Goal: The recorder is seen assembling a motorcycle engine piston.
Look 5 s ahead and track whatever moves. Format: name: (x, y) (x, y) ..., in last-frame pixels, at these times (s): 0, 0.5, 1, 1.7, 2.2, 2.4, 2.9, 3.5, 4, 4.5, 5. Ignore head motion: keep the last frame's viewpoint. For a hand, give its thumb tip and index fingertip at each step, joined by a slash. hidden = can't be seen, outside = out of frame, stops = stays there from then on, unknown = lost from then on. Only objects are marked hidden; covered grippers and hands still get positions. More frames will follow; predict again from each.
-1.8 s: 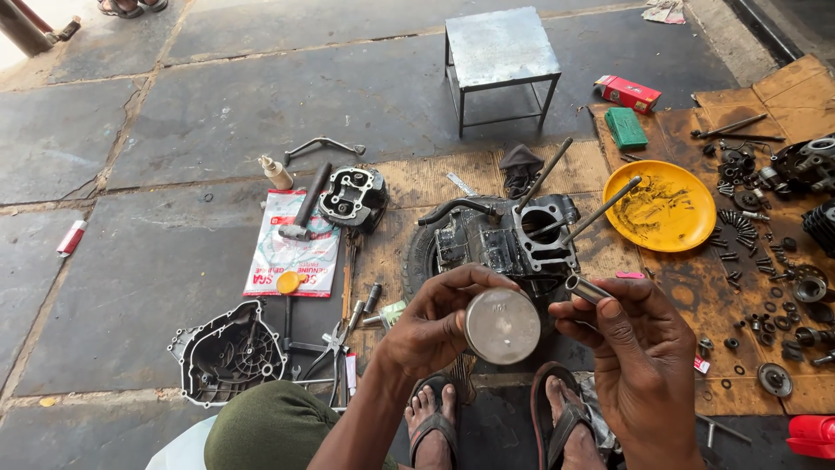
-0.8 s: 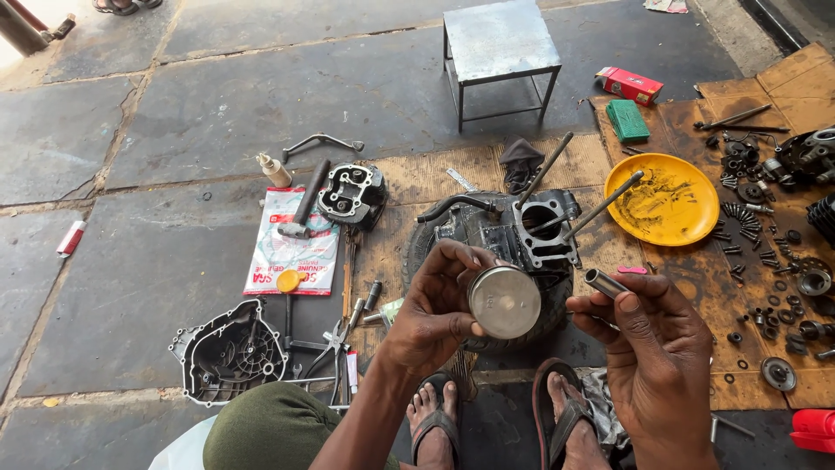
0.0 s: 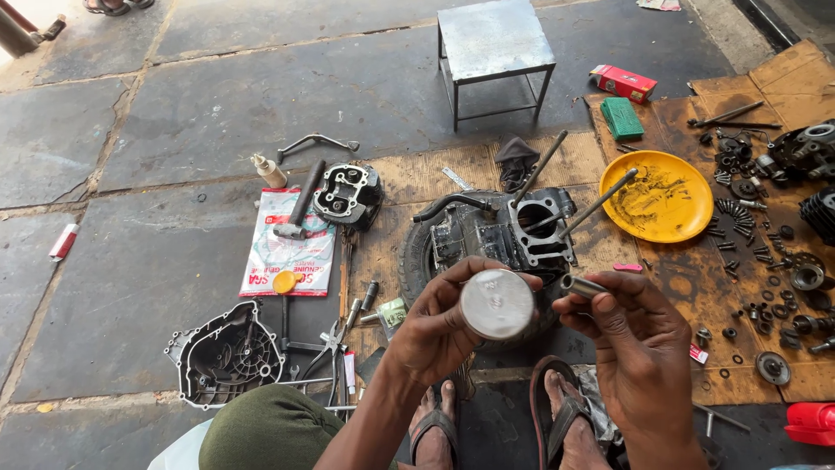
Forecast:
silver engine piston: (497, 305) (483, 289) (488, 294) (499, 293) (526, 353) (510, 348) (500, 346) (531, 366) (542, 356) (526, 292) (549, 226)
steel piston pin: (583, 287) (546, 313) (542, 311) (551, 309) (582, 363) (564, 358) (554, 354) (565, 347) (561, 321) (525, 250) (552, 201)
left hand: (468, 306)/(498, 268) (458, 280)/(505, 274) (453, 285)/(496, 260) (466, 288)/(504, 272) (487, 330)/(525, 313) (473, 337)/(506, 317) (467, 336)/(495, 318) (494, 356)/(516, 322) (511, 358)/(516, 319) (514, 322)/(491, 276) (548, 242)/(532, 217)
right hand: (604, 299)/(597, 280) (559, 328)/(564, 302) (547, 325)/(557, 298) (558, 316)/(572, 293) (589, 374)/(601, 341) (578, 370)/(581, 346) (561, 363)/(570, 344) (570, 350)/(552, 358) (583, 323)/(558, 308) (638, 256)/(622, 226) (602, 231)/(589, 232)

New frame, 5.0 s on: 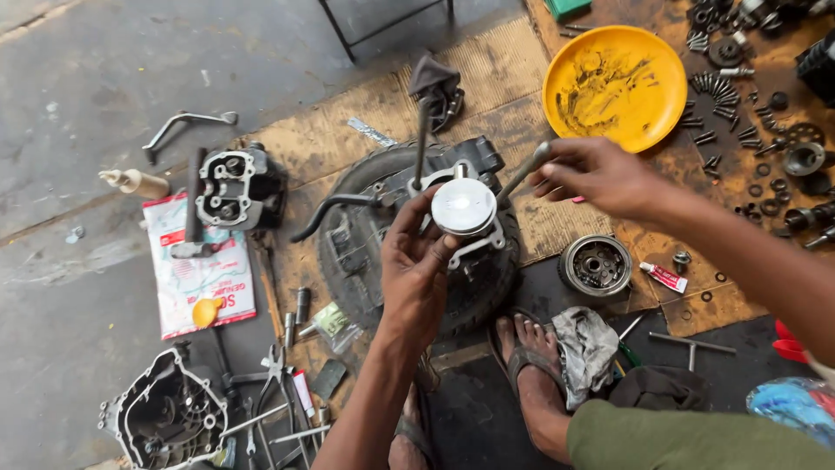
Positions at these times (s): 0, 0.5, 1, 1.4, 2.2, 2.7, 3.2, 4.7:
silver engine piston: (463, 209) (472, 158) (470, 157) (473, 164) (476, 167) (470, 169) (466, 178) (475, 181)
steel piston pin: (461, 171) (463, 127) (457, 136) (457, 136) (458, 141) (455, 142) (453, 150) (454, 165)
left hand: (460, 239)/(441, 194) (476, 181)/(450, 153) (474, 177)/(447, 157) (472, 188)/(449, 156) (476, 193)/(456, 154) (475, 180)/(455, 159) (468, 174)/(455, 168) (465, 176)/(455, 172)
right hand: (547, 173)/(534, 172) (508, 190)/(491, 172) (509, 186)/(492, 172) (511, 198)/(501, 169) (503, 173)/(484, 164) (505, 184)/(482, 160) (506, 125)/(486, 121) (454, 155)/(450, 157)

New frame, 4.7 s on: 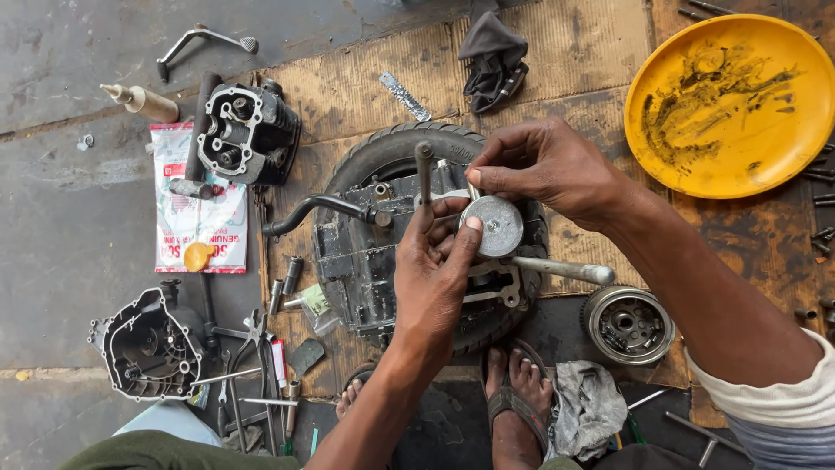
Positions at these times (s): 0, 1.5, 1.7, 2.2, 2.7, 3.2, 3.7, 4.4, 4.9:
silver engine piston: (491, 227) (448, 238) (450, 241) (453, 247) (455, 247) (448, 246) (457, 243) stops
steel piston pin: (474, 191) (469, 206) (469, 206) (462, 206) (461, 208) hidden hidden hidden hidden
left hand: (478, 222)/(471, 203) (446, 245)/(421, 225) (447, 244)/(420, 223) (450, 247)/(419, 229) (459, 253)/(427, 231) (455, 252)/(422, 233) (444, 245)/(423, 227) (413, 259)/(414, 222) (421, 243)/(417, 233)
right hand: (476, 179)/(472, 177) (467, 195)/(476, 193) (471, 197)/(479, 196) (462, 208)/(474, 199) (458, 207)/(465, 197) (502, 201)/(472, 201) (507, 215)/(468, 212) (507, 217)/(467, 218) (493, 217)/(468, 213)

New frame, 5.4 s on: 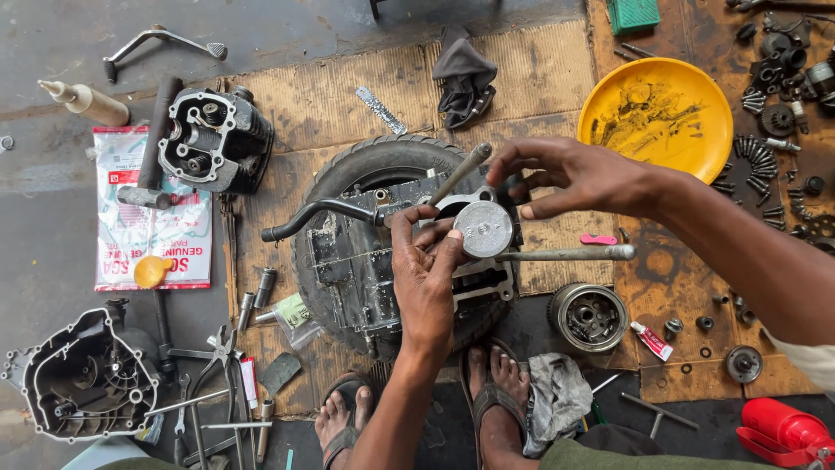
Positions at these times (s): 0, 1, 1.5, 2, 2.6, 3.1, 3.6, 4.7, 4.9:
silver engine piston: (481, 230) (488, 233) (489, 233) (482, 238) (471, 270) (487, 223) (484, 220) (483, 233) (484, 233)
left hand: (455, 234)/(437, 212) (469, 266)/(441, 219) (464, 255)/(443, 226) (439, 236)/(431, 229) (431, 255)/(417, 257) (437, 232)/(426, 229) (458, 262)/(433, 215) (473, 267)/(441, 230) (478, 265)/(444, 230)
right hand: (524, 221)/(493, 184) (520, 257)/(482, 198) (527, 255)/(488, 189) (526, 233)/(499, 183) (532, 201)/(499, 169) (523, 233)/(483, 195) (525, 234)/(503, 189) (516, 242)/(503, 190) (514, 243)/(501, 197)

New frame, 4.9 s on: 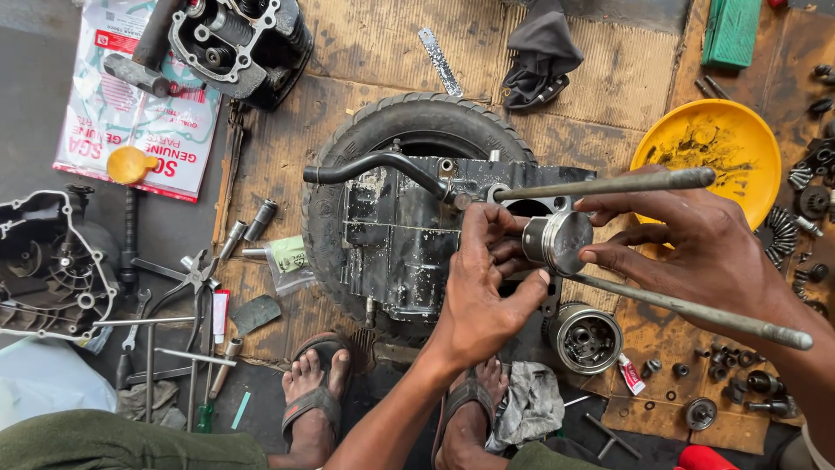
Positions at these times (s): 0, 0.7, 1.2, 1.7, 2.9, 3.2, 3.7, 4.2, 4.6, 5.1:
silver engine piston: (557, 242) (554, 226) (556, 214) (554, 211) (561, 218) (558, 210) (555, 205) (553, 202) (554, 200) (549, 210)
left hand: (543, 275)/(515, 226) (551, 264)/(518, 213) (554, 252)/(523, 199) (551, 245)/(520, 200) (550, 249)/(527, 203) (545, 243)/(523, 200) (541, 236)/(519, 197) (541, 234)/(519, 190) (539, 233)/(516, 187) (528, 240)/(509, 195)
right hand: (586, 261)/(585, 207) (596, 235)/(592, 194) (603, 230)/(592, 194) (596, 223)/(586, 190) (605, 195)/(595, 189) (606, 194)/(596, 188) (603, 214)/(597, 183) (598, 207)/(592, 178) (609, 202)/(594, 173) (645, 221)/(626, 184)

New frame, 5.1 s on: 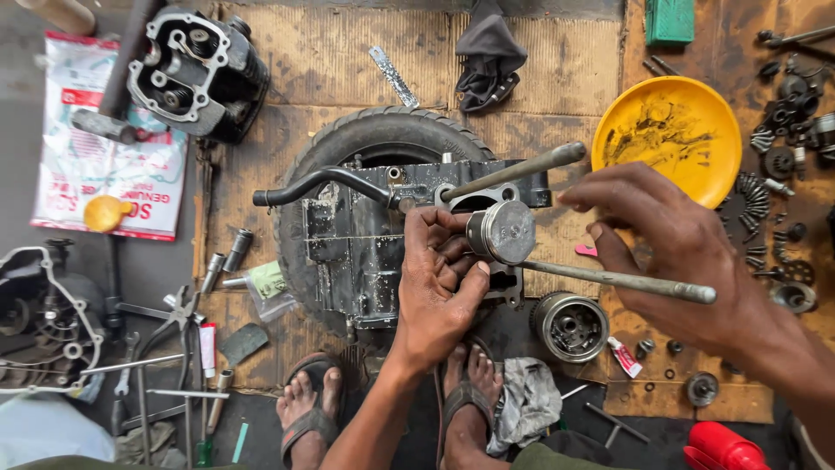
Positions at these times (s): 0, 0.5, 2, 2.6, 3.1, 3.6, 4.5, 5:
silver engine piston: (501, 232) (521, 231) (505, 217) (497, 209) (486, 204) (491, 215) (491, 205) (531, 190)
left hand: (485, 264)/(460, 221) (505, 264)/(470, 218) (507, 245)/(485, 216) (493, 236)/(481, 215) (475, 222)/(477, 216) (488, 237)/(476, 222) (493, 223)/(467, 198) (517, 198)/(477, 174)
right hand: (594, 235)/(570, 201) (577, 227)/(557, 205) (607, 193)/(583, 199) (634, 201)/(604, 194) (651, 200)/(611, 201) (632, 210)/(593, 208) (571, 178)/(561, 164) (607, 177)/(564, 162)

